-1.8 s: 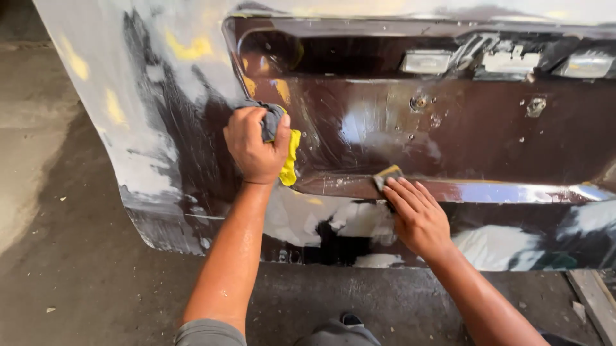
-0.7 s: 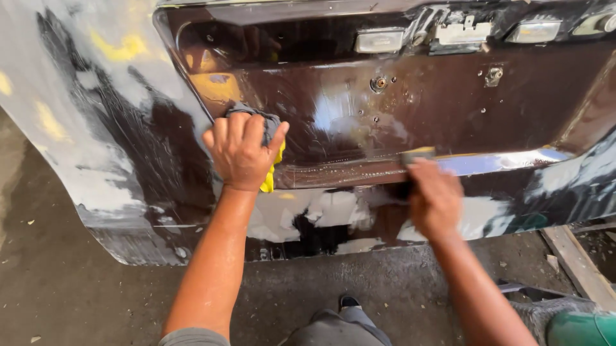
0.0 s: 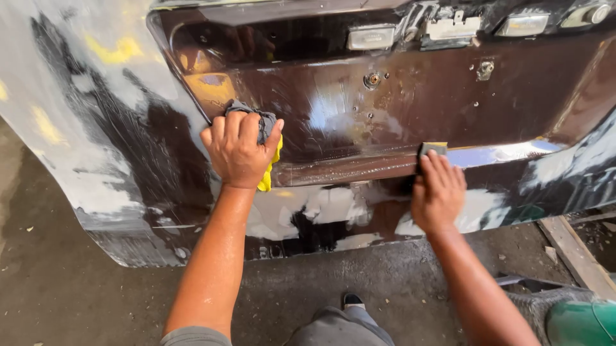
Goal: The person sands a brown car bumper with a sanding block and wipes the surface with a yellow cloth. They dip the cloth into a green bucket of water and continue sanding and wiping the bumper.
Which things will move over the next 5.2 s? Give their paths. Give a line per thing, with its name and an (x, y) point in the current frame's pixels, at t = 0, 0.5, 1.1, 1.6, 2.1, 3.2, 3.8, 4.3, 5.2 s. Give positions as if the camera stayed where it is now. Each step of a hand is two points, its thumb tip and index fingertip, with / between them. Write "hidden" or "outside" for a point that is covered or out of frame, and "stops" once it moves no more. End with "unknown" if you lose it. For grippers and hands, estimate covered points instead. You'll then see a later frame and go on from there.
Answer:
yellow and grey cloth: (264, 141) (264, 137) (266, 138) (268, 140) (261, 136) (261, 136) (262, 134) (263, 138) (320, 86)
dark sanding block: (433, 154) (416, 153) (371, 158) (314, 82) (295, 81) (260, 78) (255, 71) (301, 69) (340, 159)
left hand: (280, 120)/(257, 123) (281, 119)/(259, 119) (281, 118)/(258, 119) (282, 118)/(261, 118) (279, 118)/(257, 119) (277, 118)/(255, 117) (277, 120)/(254, 116) (276, 120)/(252, 118) (334, 69)/(319, 73)
right hand: (421, 180)/(418, 157) (424, 183)/(412, 161) (383, 186)/(369, 167) (314, 126)/(307, 92) (306, 117)/(288, 91) (284, 116)/(261, 92) (274, 105)/(257, 80) (326, 98)/(304, 78) (358, 186)/(344, 168)

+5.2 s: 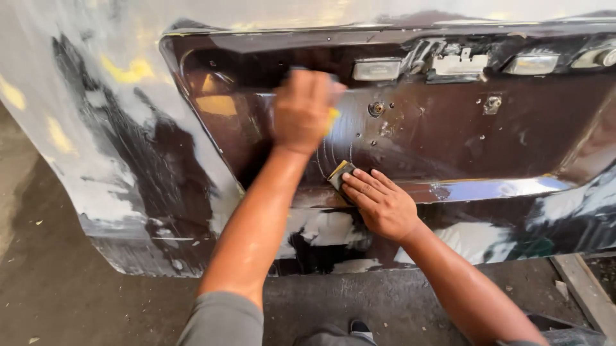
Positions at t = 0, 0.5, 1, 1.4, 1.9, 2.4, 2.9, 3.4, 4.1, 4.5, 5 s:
yellow and grey cloth: (325, 104) (303, 160) (496, 200) (556, 217) (542, 220) (539, 230) (518, 235) (555, 236) (609, 269) (612, 300) (570, 312)
dark sanding block: (343, 176) (360, 185) (503, 222) (551, 245) (544, 242) (542, 249) (541, 241) (549, 221) (557, 258) (569, 280) (572, 287)
left hand: (340, 88)/(325, 92) (323, 160)/(307, 162) (521, 195)/(502, 180) (571, 224)/(560, 212) (554, 218)/(542, 209) (546, 233)/(540, 218) (526, 232)/(504, 228) (550, 219)/(546, 221) (557, 255)/(555, 252) (577, 292)/(582, 294) (569, 291)/(572, 287)
right hand: (360, 203)/(346, 185) (372, 215)/(361, 194) (509, 231)/(503, 213) (544, 245)/(541, 231) (550, 247)/(545, 242) (546, 252)/(545, 249) (545, 243)/(541, 240) (563, 243)/(565, 238) (612, 272)/(605, 266) outside (576, 315)/(574, 318)

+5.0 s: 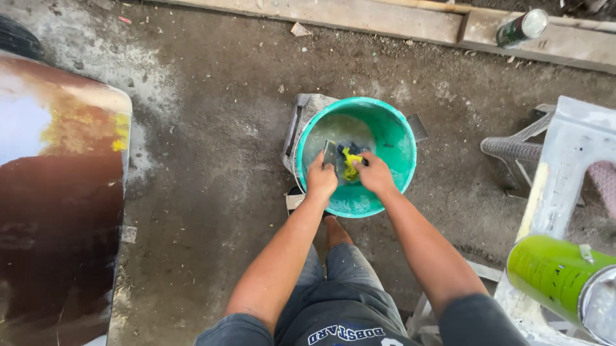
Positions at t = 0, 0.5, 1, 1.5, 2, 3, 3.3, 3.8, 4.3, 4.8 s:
yellow and grey cloth: (351, 161) (342, 155) (348, 152) (319, 143) outside outside outside outside outside outside
dark sanding block: (329, 154) (327, 161) (335, 164) (298, 161) outside outside outside outside outside outside
left hand: (329, 166)/(329, 149) (338, 166)/(344, 159) (338, 169)/(343, 158) (300, 174)/(296, 157) (17, 231)/outside outside outside outside outside outside
right hand: (355, 162)/(358, 157) (346, 148)/(351, 142) (351, 142)/(365, 137) (322, 125)/(323, 119) outside outside outside outside outside outside

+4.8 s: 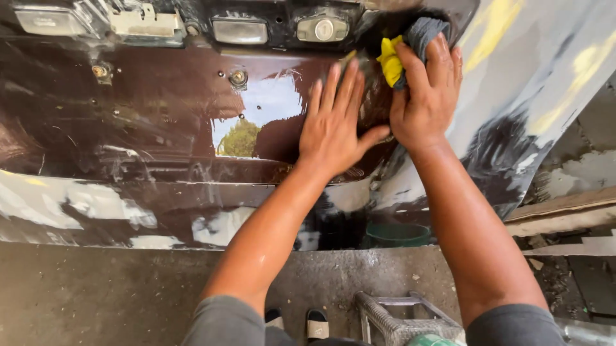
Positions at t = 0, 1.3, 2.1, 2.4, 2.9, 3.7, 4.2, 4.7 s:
yellow and grey cloth: (411, 50) (405, 49) (378, 81) (376, 93) (384, 89) (407, 42) (418, 44) (416, 41)
dark sanding block: (346, 69) (323, 120) (340, 121) (343, 104) (352, 91) (347, 126) (366, 108) (399, 94)
left hand: (386, 140)/(356, 83) (322, 155)/(324, 124) (342, 154)/(342, 126) (352, 131)/(349, 110) (340, 121)/(359, 92) (341, 155)/(351, 123) (355, 137)/(373, 108) (393, 130)/(411, 99)
right hand: (406, 84)/(403, 45) (401, 83)/(400, 44) (378, 109)/(379, 78) (373, 126)/(362, 91) (384, 120)/(372, 83) (412, 76)/(408, 41) (420, 73)/(419, 36) (421, 51)/(429, 23)

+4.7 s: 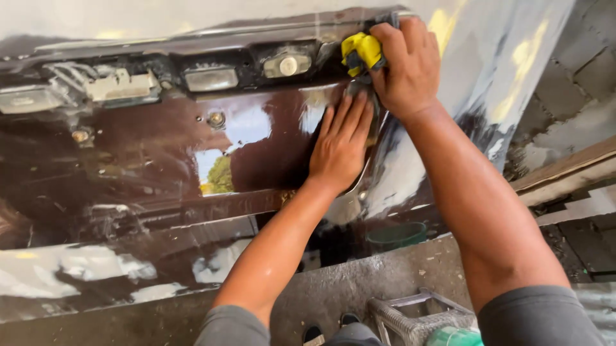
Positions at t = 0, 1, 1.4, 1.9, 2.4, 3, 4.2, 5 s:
yellow and grey cloth: (365, 51) (369, 60) (353, 73) (349, 77) (371, 54) (376, 53) (372, 48) (370, 52)
dark sanding block: (361, 99) (366, 99) (350, 116) (347, 117) (361, 97) (364, 110) (327, 141) (280, 111)
left hand: (361, 133)/(372, 102) (369, 131)/(376, 98) (358, 153)/(364, 121) (353, 143)/(359, 114) (368, 127)/(374, 96) (358, 144)/(369, 116) (323, 162)/(331, 134) (271, 134)/(274, 100)
right hand: (371, 59)/(373, 34) (362, 66)/(382, 58) (352, 97)/(354, 71) (350, 85)/(357, 53) (375, 42)/(386, 28) (374, 44)/(387, 28) (370, 48)/(382, 32) (369, 57)/(380, 35)

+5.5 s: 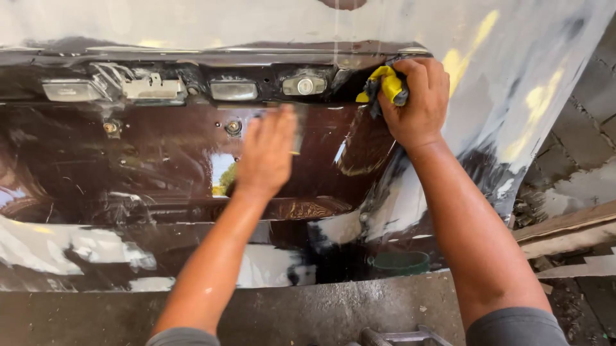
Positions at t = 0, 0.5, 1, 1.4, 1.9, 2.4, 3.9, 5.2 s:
yellow and grey cloth: (385, 86) (378, 88) (384, 85) (373, 86) (374, 85) (377, 83) (311, 121) (313, 121)
dark sanding block: (288, 125) (312, 129) (289, 135) (312, 130) (288, 154) (274, 162) (314, 199) (255, 179)
left hand: (281, 140)/(288, 113) (312, 154)/(314, 125) (284, 156)/(286, 132) (314, 156)/(318, 130) (286, 174)/(293, 150) (273, 182)/(277, 157) (318, 220)/(322, 200) (260, 202)/(262, 177)
right hand: (384, 85)/(397, 66) (385, 88)/(395, 72) (384, 90)/(395, 72) (376, 89)/(385, 70) (377, 88)/(387, 70) (382, 90)/(385, 70) (315, 133)/(315, 106) (313, 138)/(316, 106)

